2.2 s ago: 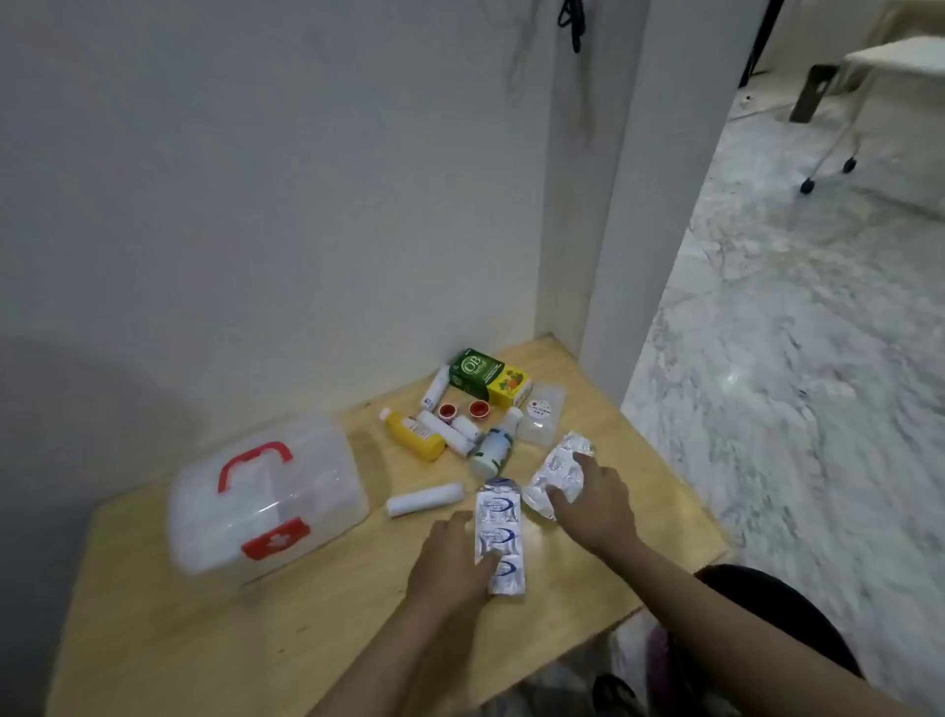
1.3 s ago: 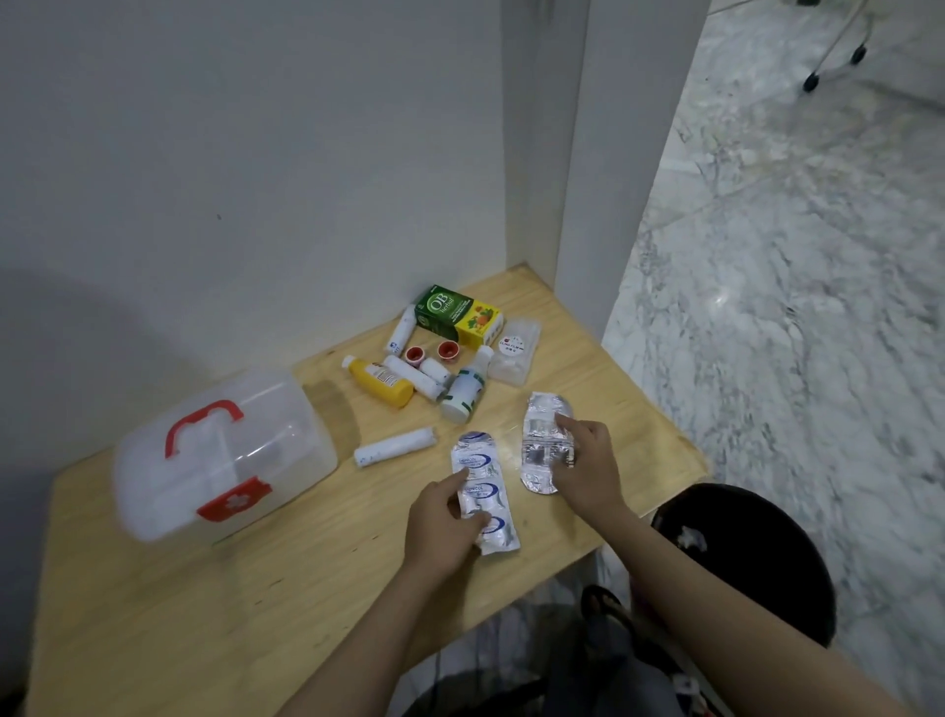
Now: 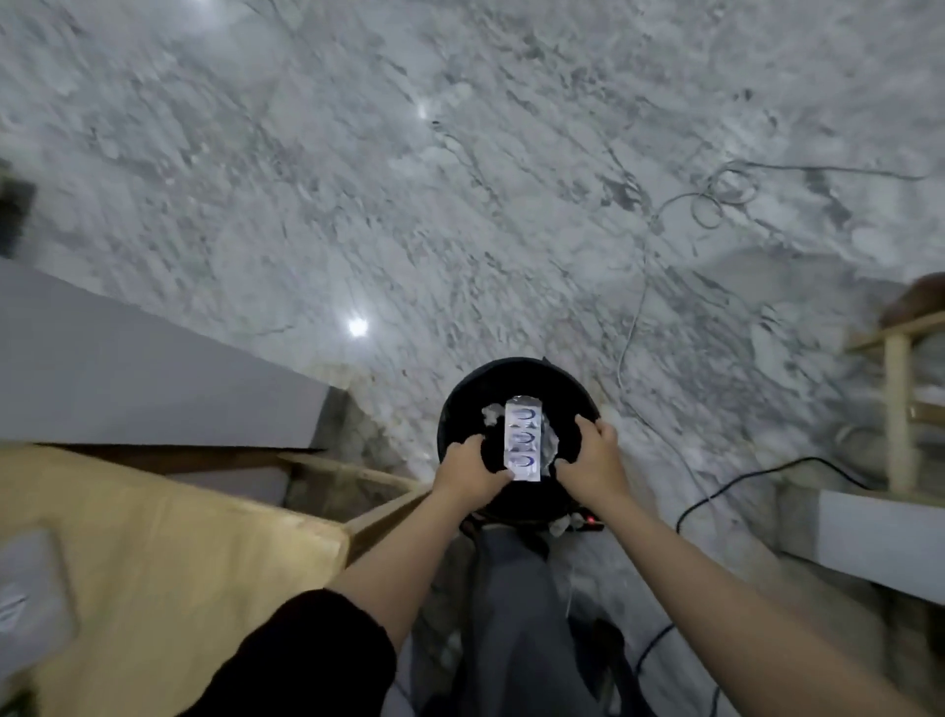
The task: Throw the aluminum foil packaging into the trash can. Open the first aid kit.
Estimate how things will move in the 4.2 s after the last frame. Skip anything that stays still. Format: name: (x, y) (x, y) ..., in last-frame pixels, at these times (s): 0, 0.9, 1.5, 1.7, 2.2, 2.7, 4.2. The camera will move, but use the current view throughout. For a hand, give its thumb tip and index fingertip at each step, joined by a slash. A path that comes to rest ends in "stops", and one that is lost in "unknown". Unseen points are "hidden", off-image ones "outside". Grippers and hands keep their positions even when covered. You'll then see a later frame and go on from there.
left hand: (515, 468)/(482, 437) outside outside outside outside outside outside
right hand: (557, 458)/(580, 416) (116, 563)/(126, 479) outside outside outside outside outside

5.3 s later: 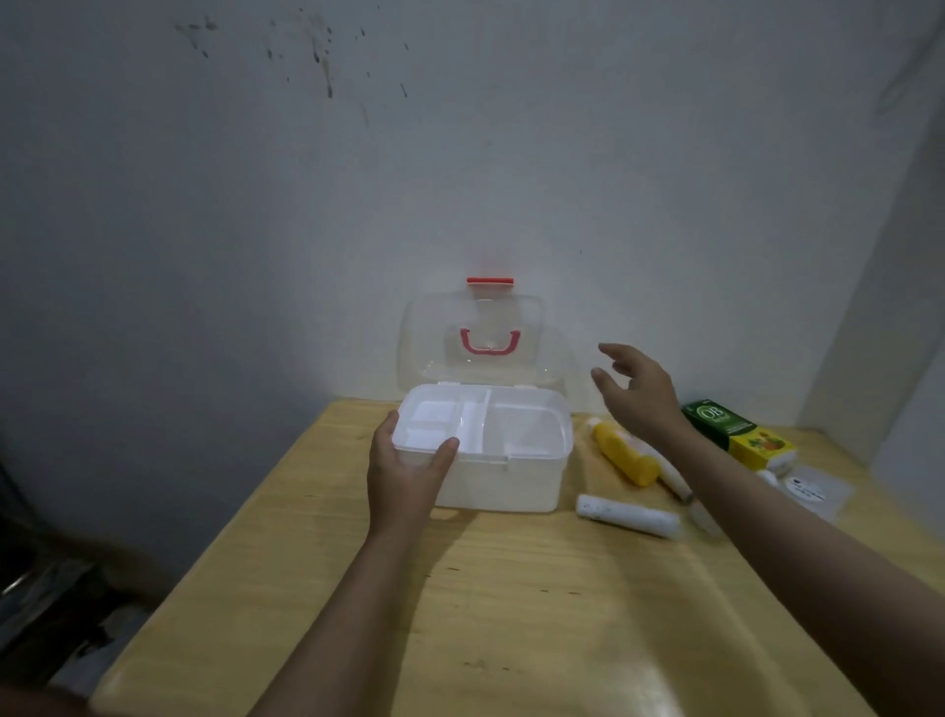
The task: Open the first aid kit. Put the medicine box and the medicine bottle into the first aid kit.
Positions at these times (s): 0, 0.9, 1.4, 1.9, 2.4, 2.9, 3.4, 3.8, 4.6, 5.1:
green and yellow medicine box: (737, 435) (730, 424) (599, 386) (511, 431) (494, 436) (500, 442) stops
clear plastic pouch with label: (812, 492) (812, 492) (812, 492) (812, 492) (812, 492) (812, 492) (812, 492) (822, 496) (846, 459) (553, 420)
right hand: (595, 369)/(601, 346) (752, 438)/(761, 420) (626, 378)/(623, 359) (510, 429)/(517, 413) (496, 453)/(512, 435) (509, 426)/(517, 410) (742, 469)/(749, 451) (787, 513)/(804, 500) (829, 475)/(846, 471) (583, 409)/(581, 401)

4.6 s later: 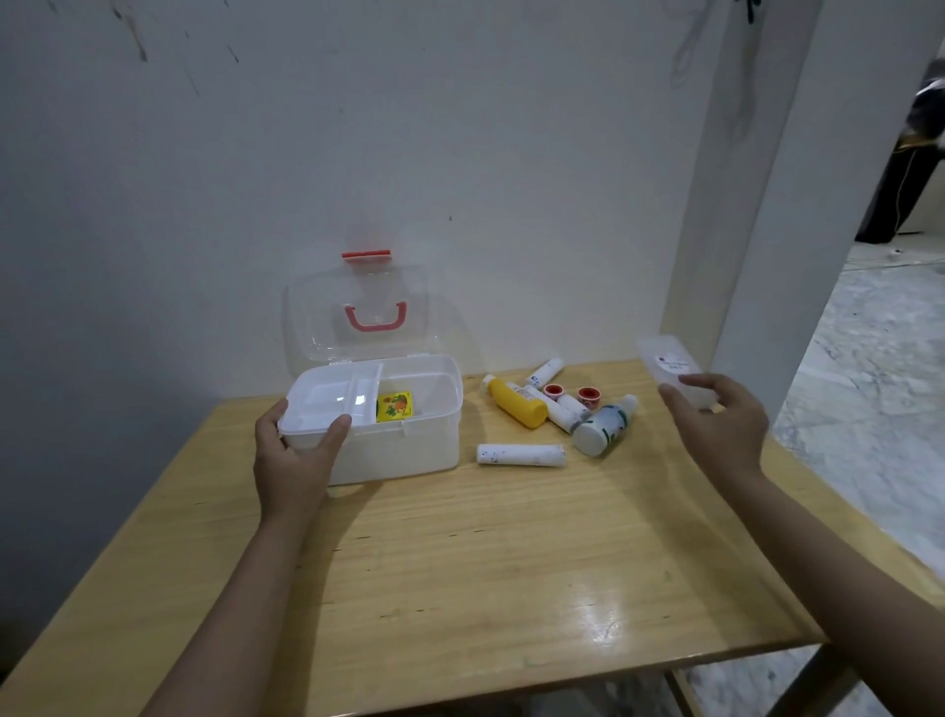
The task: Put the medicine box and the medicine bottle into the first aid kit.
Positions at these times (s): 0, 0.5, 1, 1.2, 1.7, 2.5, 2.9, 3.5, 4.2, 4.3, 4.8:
clear plastic pouch with label: (676, 370) (430, 376) (394, 387) (390, 393) (387, 399) (386, 400) (386, 400) (386, 400) hidden hidden hidden
white medicine bottle with green label: (604, 427) (604, 427) (604, 427) (604, 427) (604, 427) (593, 430) (606, 439) (492, 346) (390, 396) stops
right hand: (666, 385)/(678, 380) (464, 363)/(462, 356) (417, 390)/(419, 375) (417, 407)/(422, 380) (390, 397)/(396, 391) (584, 391)/(613, 386) (600, 413)/(627, 387) (491, 344)/(517, 292) (394, 413)/(394, 384) (390, 407)/(392, 385) (499, 375)/(495, 360)

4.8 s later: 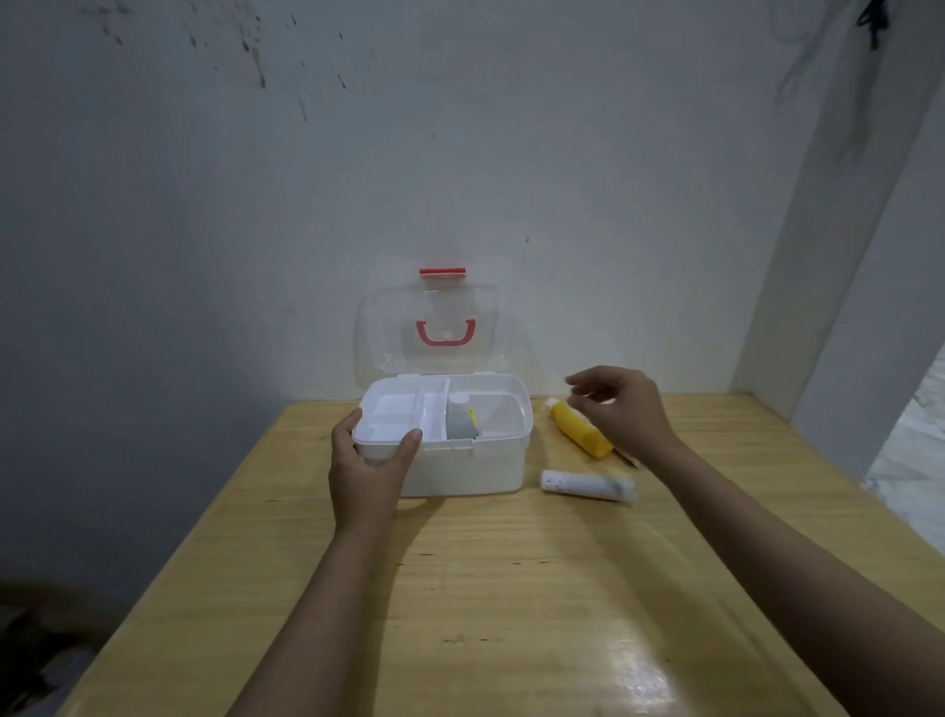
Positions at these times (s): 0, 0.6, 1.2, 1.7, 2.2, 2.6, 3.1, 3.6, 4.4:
long white bandage roll: (588, 486) (588, 486) (588, 486) (588, 486) (606, 413) (522, 389) (498, 399) (512, 383) (512, 383)
long white bandage roll: (621, 438) (621, 438) (591, 463) (586, 464) (598, 393) (507, 383) (489, 404) stops
small yellow bottle: (580, 429) (580, 429) (580, 429) (580, 429) (580, 429) (580, 429) (580, 429) (580, 429) (571, 368)
right hand: (572, 402)/(568, 385) (652, 457)/(645, 452) (627, 472)/(620, 467) (602, 500)/(611, 485) (620, 428)/(626, 404) (532, 379)/(520, 366) (507, 404)/(490, 385) (558, 364)/(561, 360) (566, 365)/(570, 313)

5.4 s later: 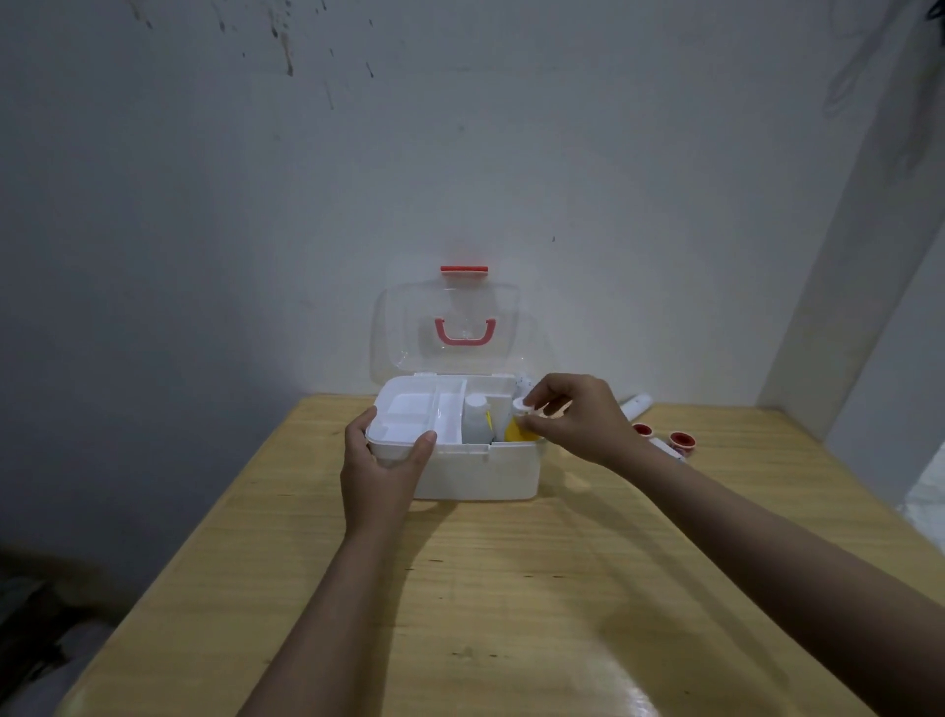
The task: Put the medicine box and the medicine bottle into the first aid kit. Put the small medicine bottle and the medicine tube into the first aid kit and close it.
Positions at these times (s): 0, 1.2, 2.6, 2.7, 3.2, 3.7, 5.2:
short white bandage roll: (667, 449) (490, 371) (397, 430) stops
pair of red and white tape rolls: (663, 438) (663, 438) (663, 438) (659, 433) (640, 434) (631, 437) (417, 379)
left hand: (431, 434)/(375, 407) (418, 438)/(380, 410) (404, 444)/(379, 406) stops
right hand: (518, 420)/(526, 408) (500, 379)/(503, 367) (649, 446)/(666, 429) (642, 443)/(655, 429) (623, 434)/(633, 435) (611, 438)/(625, 440) (400, 381)/(414, 377)

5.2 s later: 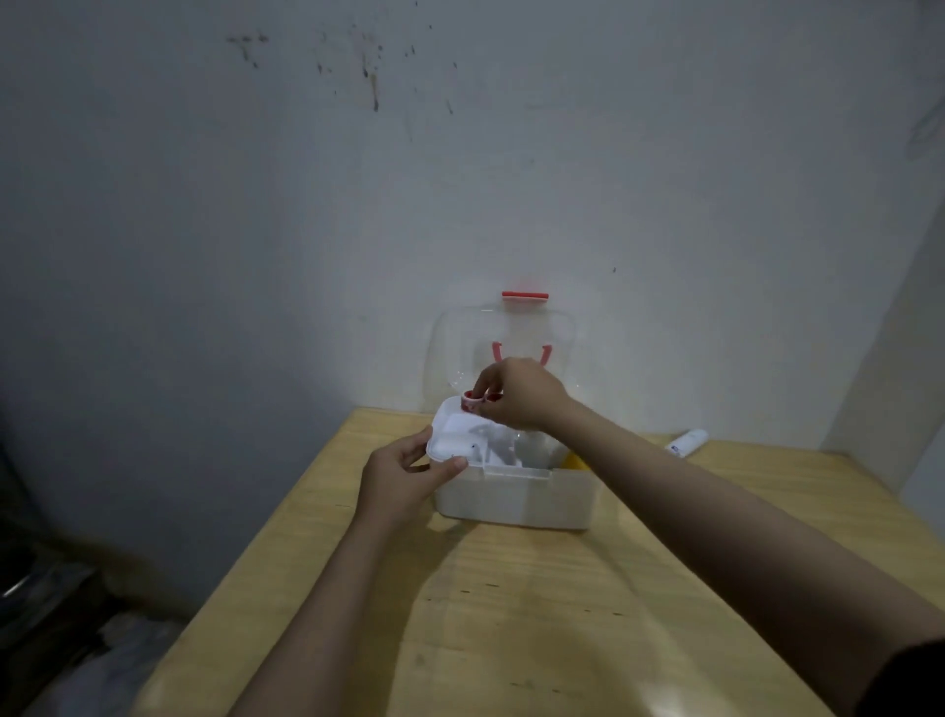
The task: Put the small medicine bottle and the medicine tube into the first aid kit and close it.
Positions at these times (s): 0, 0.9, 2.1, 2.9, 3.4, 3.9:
pair of red and white tape rolls: (480, 401) (465, 422) stops
white wrapped tube with blue mark: (687, 442) hidden (564, 390) (500, 436) stops
left hand: (464, 465)/(430, 428) (461, 464)/(433, 424) (461, 461)/(432, 422) (461, 463)/(433, 426) (462, 462)/(433, 426) (465, 458)/(406, 401)
right hand: (461, 401)/(473, 398) (573, 377)/(574, 375) (576, 400)/(577, 395) (550, 368)/(558, 352) (558, 339)/(605, 291) (564, 474)/(597, 402)

